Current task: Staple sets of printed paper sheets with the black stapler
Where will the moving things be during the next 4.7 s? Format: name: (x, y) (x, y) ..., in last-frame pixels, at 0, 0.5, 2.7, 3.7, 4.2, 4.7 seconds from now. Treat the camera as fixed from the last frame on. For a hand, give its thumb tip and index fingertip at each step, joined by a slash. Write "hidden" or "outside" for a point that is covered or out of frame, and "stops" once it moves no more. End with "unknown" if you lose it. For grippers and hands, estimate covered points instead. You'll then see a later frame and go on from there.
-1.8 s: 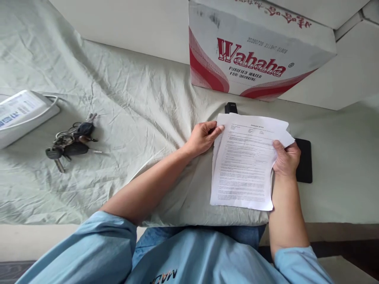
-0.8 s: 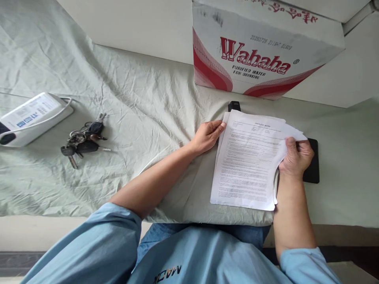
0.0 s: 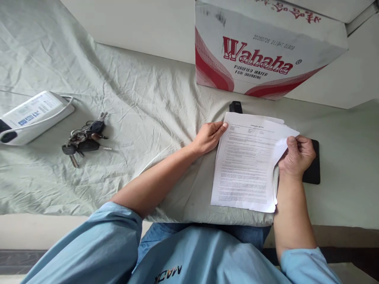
right hand: (288, 137)/(292, 140) (289, 136)/(293, 140) (278, 138)/(279, 143) (286, 134)/(282, 139) unknown

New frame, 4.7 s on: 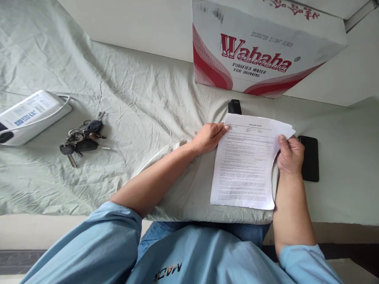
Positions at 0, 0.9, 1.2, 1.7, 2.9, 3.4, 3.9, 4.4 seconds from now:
stack of printed paper sheets: (247, 161) (248, 168) (248, 168) (247, 170) (246, 175) (246, 177) (260, 156) (280, 184)
left hand: (235, 126)/(216, 136) (232, 126)/(214, 132) (233, 127)/(214, 133) (232, 126)/(228, 129) (229, 132)/(225, 137) (229, 132)/(229, 137) (230, 118)/(226, 124) (235, 151)/(237, 142)
right hand: (279, 136)/(273, 136) (276, 137)/(273, 137) (275, 138)/(276, 138) (272, 139)/(272, 139) (277, 137)/(277, 148) (276, 149)/(270, 151) (273, 198)/(276, 180) (289, 209)/(295, 202)

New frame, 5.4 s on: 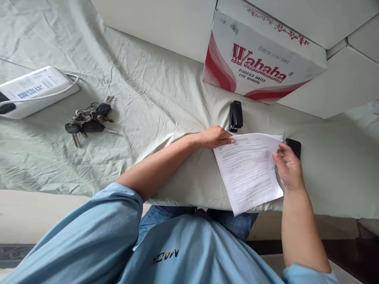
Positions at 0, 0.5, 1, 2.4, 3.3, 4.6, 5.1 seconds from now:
stack of printed paper sheets: (249, 169) (246, 169) (246, 166) (241, 171) (240, 168) stops
left hand: (235, 142)/(222, 144) (226, 130)/(228, 126) (219, 124)/(228, 118) (233, 119)/(230, 130) (221, 133)/(234, 124) (229, 117)/(231, 124) (219, 131)/(226, 129)
right hand: (271, 153)/(273, 144) (259, 145)/(260, 149) (259, 143)/(261, 147) (265, 158)/(263, 157) (274, 156)/(273, 161) (272, 157)/(270, 163) (274, 156)/(274, 158)

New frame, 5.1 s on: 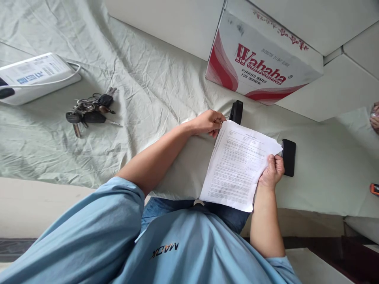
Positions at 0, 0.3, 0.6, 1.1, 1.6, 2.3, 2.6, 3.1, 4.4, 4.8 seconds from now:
stack of printed paper sheets: (237, 166) (237, 166) (237, 167) (236, 167) (235, 167) (234, 167) (234, 167) (235, 169) (264, 149) (275, 170)
left hand: (219, 128)/(226, 127) (219, 128)/(223, 129) (219, 128)/(223, 129) (222, 127)/(224, 130) (223, 125)/(223, 130) (226, 127)/(224, 132) (225, 128)/(224, 132) (226, 128)/(225, 132) (239, 126)/(229, 133) (227, 142)/(222, 141)
right hand: (271, 154)/(270, 157) (271, 155)/(270, 157) (269, 155)/(269, 158) (268, 154)/(268, 158) (268, 154)/(269, 157) (268, 154)/(269, 157) (265, 152)/(266, 155) (268, 147)/(268, 146) (270, 185)/(271, 171) (267, 179)/(272, 170)

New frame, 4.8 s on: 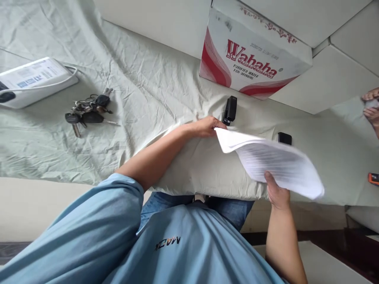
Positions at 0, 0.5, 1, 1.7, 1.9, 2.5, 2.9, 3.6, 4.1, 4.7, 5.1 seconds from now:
stack of printed paper sheets: (269, 162) (248, 145) (246, 170) (236, 160) (236, 160) (238, 158) (238, 159) (234, 169) (233, 164) (232, 163) (230, 162)
left hand: (222, 137)/(218, 137) (228, 129)/(211, 130) (233, 145)/(220, 145) (216, 121)/(218, 122) (216, 119)/(219, 119) (217, 118)/(222, 113) (214, 119)/(232, 116) (216, 120)/(227, 110) (230, 118)/(227, 119) (228, 127)/(214, 125) (229, 118)/(216, 123)
right hand: (263, 172)/(268, 163) (266, 177)/(266, 177) (268, 152)/(266, 148) (251, 136)/(253, 143) (252, 137)/(255, 144) (255, 137)/(256, 139) (256, 138)/(257, 140) (255, 150)/(254, 148) (255, 146)/(256, 143) (257, 147)/(260, 144) (259, 146)/(258, 144)

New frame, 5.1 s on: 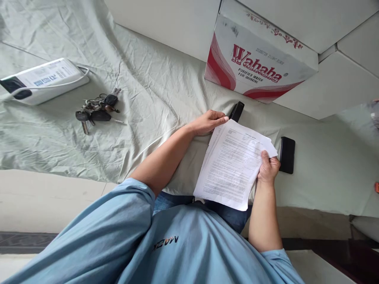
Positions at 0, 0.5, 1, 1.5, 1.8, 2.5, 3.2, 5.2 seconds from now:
stack of printed paper sheets: (233, 164) (232, 163) (232, 164) (232, 164) (232, 164) (232, 164) (232, 164) (224, 168)
left hand: (233, 121)/(220, 125) (220, 127)/(214, 128) (220, 126)/(215, 129) (222, 127)/(213, 129) stops

